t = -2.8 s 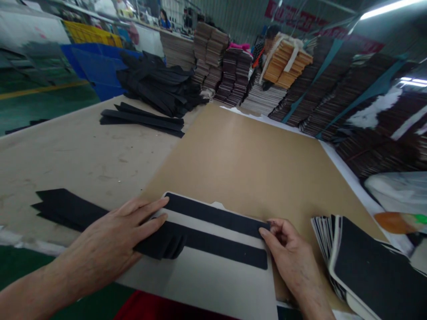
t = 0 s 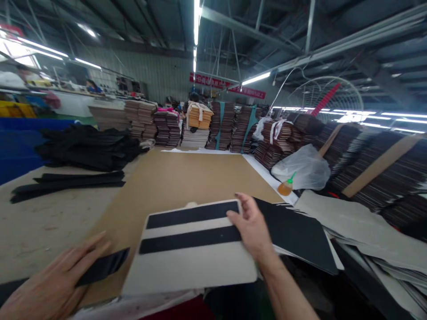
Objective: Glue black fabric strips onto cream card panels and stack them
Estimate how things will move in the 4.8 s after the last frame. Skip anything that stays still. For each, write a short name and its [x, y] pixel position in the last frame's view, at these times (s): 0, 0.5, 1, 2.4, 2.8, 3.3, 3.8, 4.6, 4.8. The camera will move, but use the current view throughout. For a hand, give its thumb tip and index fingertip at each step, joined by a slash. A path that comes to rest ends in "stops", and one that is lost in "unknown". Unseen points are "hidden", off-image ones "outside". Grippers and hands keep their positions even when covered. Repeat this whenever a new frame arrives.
bunch of black fabric strips: hidden hidden [197, 229] [266, 173] stops
cream card panel: [191, 247] [290, 229] [287, 235] [287, 235] [278, 232] [276, 231] [276, 231] [277, 228] [276, 228]
single black fabric strip: [192, 214] [284, 209] [283, 212] [283, 212] [278, 211] [271, 208] [271, 210] [272, 207] [272, 207]
stack of black-and-cream panels: [297, 234] [297, 234] [297, 234] [297, 234] [278, 228] [275, 226] [275, 227] [275, 223] [274, 222]
right hand: [231, 212]/[237, 197] [312, 216]/[314, 212] [216, 313]/[196, 275] [288, 177]/[287, 179] [323, 221]/[322, 232] [304, 204]/[303, 213] [300, 206]/[295, 213] [297, 198]/[298, 208] [297, 198]/[299, 207]

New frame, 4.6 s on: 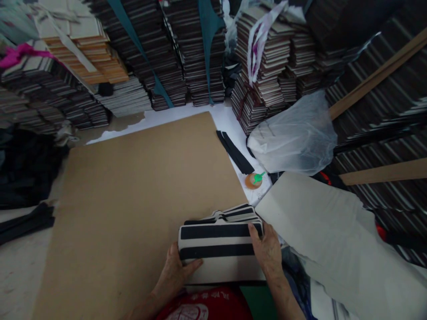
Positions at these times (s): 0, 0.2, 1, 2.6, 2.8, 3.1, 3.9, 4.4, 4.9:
stack of black-and-cream panels: [222, 245] [220, 245] [222, 248] [226, 245] [209, 225] [195, 219] [195, 204] [196, 210] [192, 216]
left hand: [198, 257]/[184, 244] [198, 257]/[184, 244] [198, 258]/[185, 245] [159, 279]/[157, 230] [131, 256]/[131, 213] [142, 237]/[127, 201] [152, 223]/[143, 200] [153, 229]/[152, 206] [155, 230]/[155, 219]

